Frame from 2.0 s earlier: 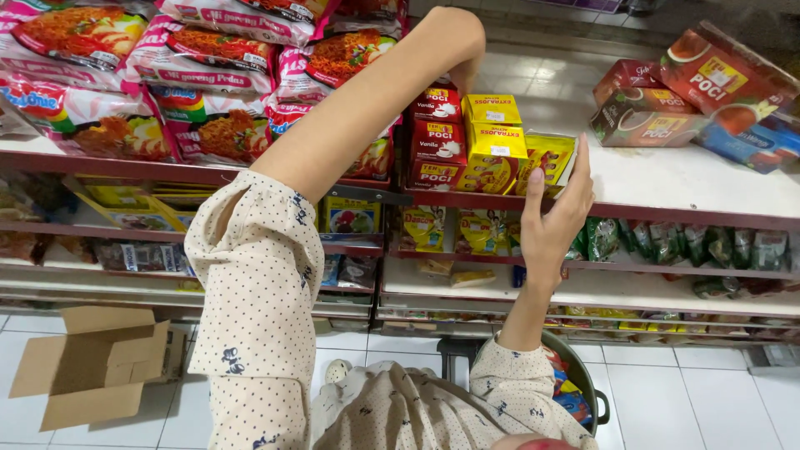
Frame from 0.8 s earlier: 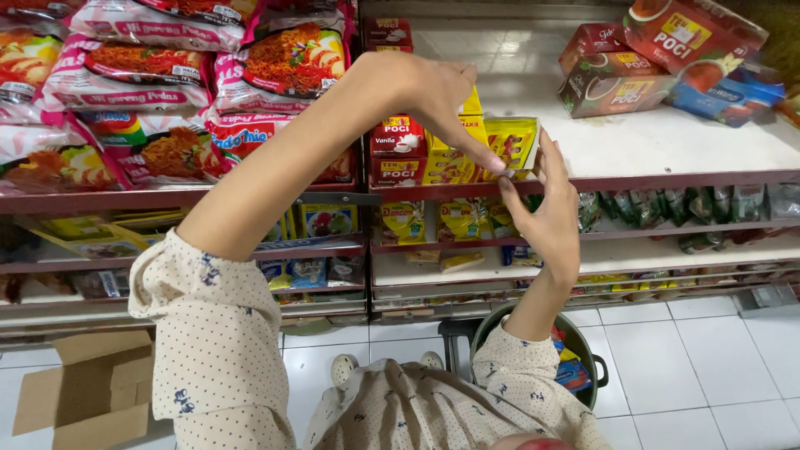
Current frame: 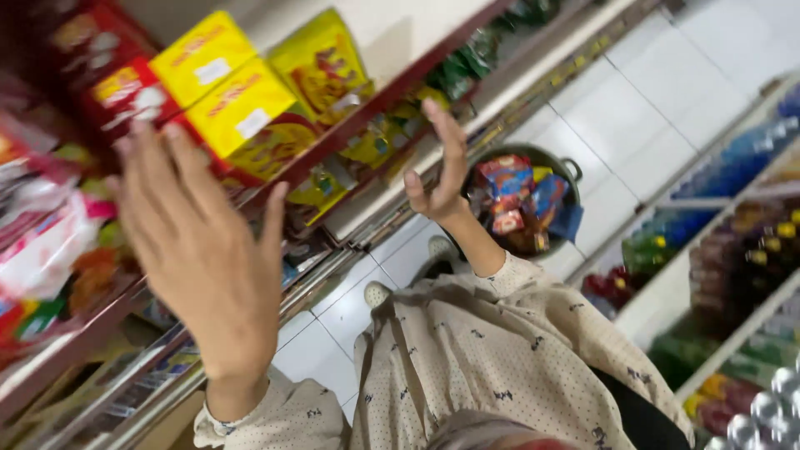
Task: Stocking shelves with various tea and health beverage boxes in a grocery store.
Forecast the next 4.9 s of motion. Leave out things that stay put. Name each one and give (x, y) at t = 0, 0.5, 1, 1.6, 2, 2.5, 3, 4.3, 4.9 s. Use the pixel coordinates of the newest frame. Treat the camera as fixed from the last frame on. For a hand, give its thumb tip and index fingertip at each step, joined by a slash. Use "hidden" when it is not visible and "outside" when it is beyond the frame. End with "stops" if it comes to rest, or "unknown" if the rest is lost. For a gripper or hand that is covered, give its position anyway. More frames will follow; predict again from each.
blue and red tea box: (545, 199) (545, 199) (545, 199) (545, 199) (545, 199) (545, 199) (545, 199) (544, 215) (545, 227)
left hand: (284, 185)/(166, 137) (283, 200)/(211, 205) (307, 183)/(242, 191) (456, 174)/(430, 156) (464, 172)/(438, 151) (502, 205)/(489, 191) (414, 260)/(409, 258) (480, 233)/(484, 215) (477, 230)/(492, 206)
right hand: (409, 170)/(438, 116) (497, 324)/(503, 315) (508, 324)/(510, 315) (506, 333)/(504, 326) (511, 337)/(507, 332) (524, 335)/(523, 334) (535, 321)/(534, 317) (509, 239)/(527, 228) (526, 250)/(527, 253)

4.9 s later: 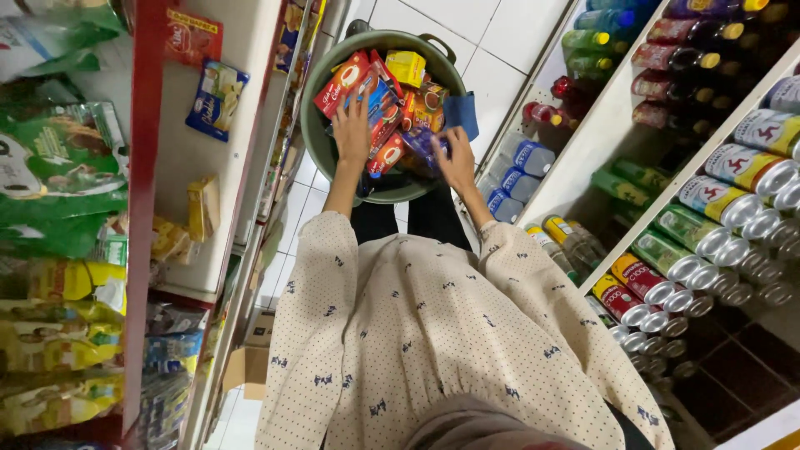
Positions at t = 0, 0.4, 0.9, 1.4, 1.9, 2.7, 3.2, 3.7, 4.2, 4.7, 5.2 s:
closed yellow Extra Joss box: (405, 67) (405, 67) (395, 81) (389, 150) (393, 209) (366, 241) (331, 236) (328, 235) (322, 246) (327, 256) (301, 230)
blue cleaning cloth: (460, 115) (460, 115) (460, 115) (460, 115) (467, 99) (545, 208) outside outside (430, 418) outside outside
left hand: (367, 128)/(364, 89) (398, 113)/(394, 86) (395, 119)/(386, 81) (410, 163)/(387, 132) (381, 217)/(382, 175) (298, 251)/(332, 222) (285, 269)/(316, 235) (251, 255)/(285, 219) (216, 270)/(270, 234) (273, 314)/(243, 236) (268, 253)/(285, 230)
right hand: (432, 140)/(437, 137) (403, 98)/(418, 95) (396, 94)/(414, 89) (421, 140)/(417, 145) (477, 93)/(483, 88) (539, 165)/(534, 109) (361, 333)/(329, 345) (384, 323)/(344, 324) (451, 302)/(408, 259) (379, 301)/(382, 300) (324, 369)/(278, 352)

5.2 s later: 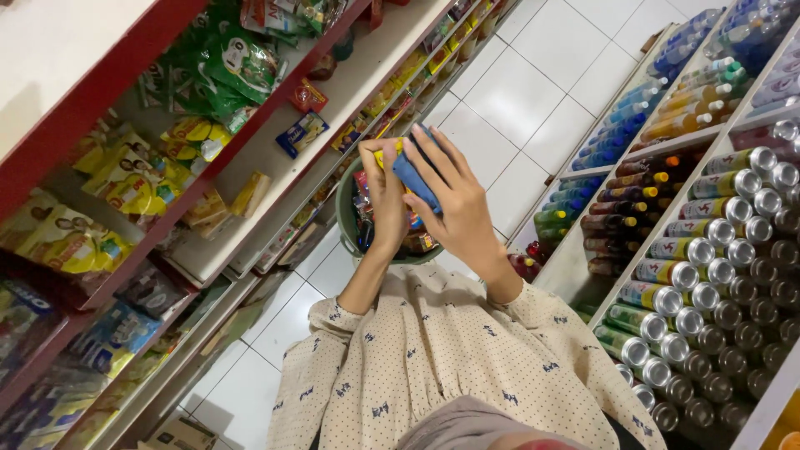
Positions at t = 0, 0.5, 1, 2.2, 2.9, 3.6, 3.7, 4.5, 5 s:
closed yellow Extra Joss box: (395, 160) (411, 169) (429, 194) (390, 169) (384, 172) (409, 193) (410, 197) (409, 218) (403, 221)
blue cleaning cloth: (416, 177) (431, 212) (536, 185) (405, 228) (400, 213) (417, 229) (430, 227) (458, 209) (447, 222)
left hand: (386, 147)/(393, 149) (405, 160)/(401, 146) (403, 194)/(436, 154) (345, 161)/(379, 134) (337, 165)/(370, 136) (380, 183)/(416, 182) (383, 183)/(416, 182) (383, 206)/(408, 196) (384, 211)/(399, 204)
right hand: (411, 191)/(414, 141) (421, 219)/(420, 192) (548, 205)/(526, 158) (395, 233)/(395, 192) (392, 225)/(393, 184) (419, 245)/(406, 213) (441, 244)/(423, 220) (470, 204)/(454, 192) (435, 234)/(452, 204)

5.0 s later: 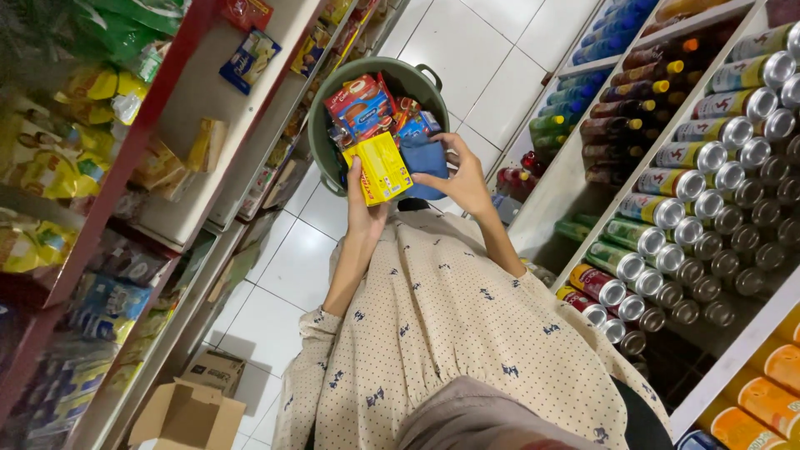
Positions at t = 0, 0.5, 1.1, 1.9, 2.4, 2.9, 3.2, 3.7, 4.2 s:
closed yellow Extra Joss box: (378, 167) (373, 172) (323, 208) (295, 229) (275, 223) (230, 217) (210, 209) stops
blue cleaning cloth: (425, 167) (422, 169) (444, 149) (402, 105) stops
black barcode scanner: hidden hidden (351, 164) (351, 164) (347, 159) (340, 134) (359, 193) (354, 213) (349, 176)
left hand: (354, 161)/(371, 146) (352, 166)/(363, 151) (294, 209)/(311, 189) (270, 239)/(283, 203) (260, 235)/(255, 215) (228, 233)/(193, 217) (219, 223)/(165, 206) (222, 223)/(162, 202) (215, 224)/(162, 208)
right hand: (415, 179)/(431, 140) (421, 169)/(431, 158) (452, 150)/(450, 143) (374, 172)/(368, 135) (360, 174)/(346, 138) (368, 167)/(361, 150) (382, 223)/(363, 193) (380, 240)/(366, 226) (371, 213)/(359, 191)

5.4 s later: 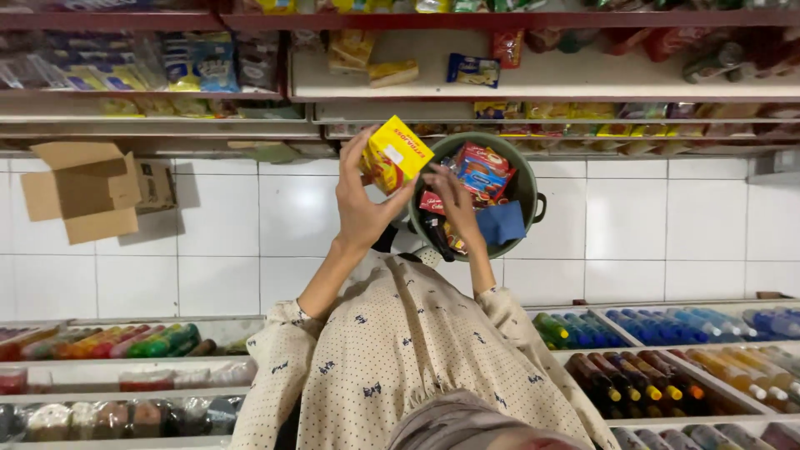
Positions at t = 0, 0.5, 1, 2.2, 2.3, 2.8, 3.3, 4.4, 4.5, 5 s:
closed yellow Extra Joss box: (395, 155) (397, 121) outside outside outside outside outside outside outside outside
open yellow Extra Joss box with sachets: hidden hidden outside outside outside outside outside (54, 7) (56, 6) outside
left hand: (414, 179)/(368, 133) (406, 174)/(368, 89) (186, 58)/outside outside outside outside outside outside outside outside
right hand: (437, 183)/(433, 167) (437, 139)/(452, 110) (220, 44)/outside outside outside outside outside outside outside (217, 94)/outside

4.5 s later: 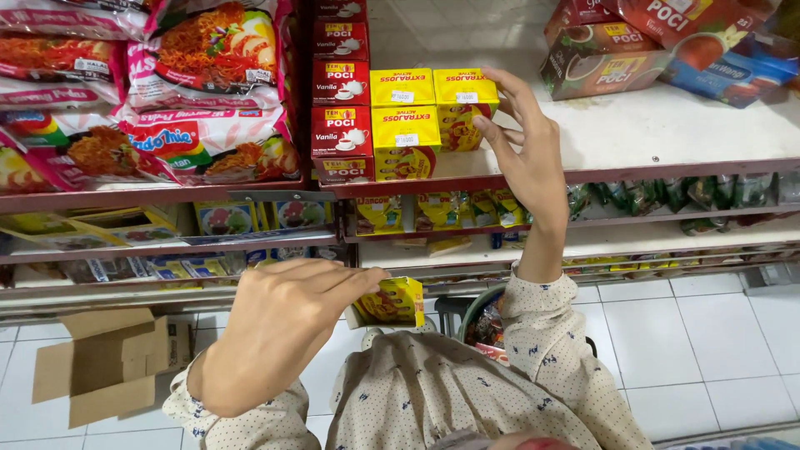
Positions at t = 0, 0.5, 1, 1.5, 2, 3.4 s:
open yellow Extra Joss box with sachets: (389, 302) (428, 279) (521, 151) (478, 149) (473, 149) (469, 153)
left hand: (335, 308)/(374, 268) (388, 280)/(425, 246) (433, 104)/(433, 78) (440, 109)/(448, 83) (445, 111)/(447, 83) (456, 114)/(445, 80)
right hand: (475, 120)/(488, 71) (467, 340)/(444, 241) (517, 187)/(560, 136) (488, 171)/(508, 125) (483, 174)/(502, 125) (469, 192)/(483, 96)

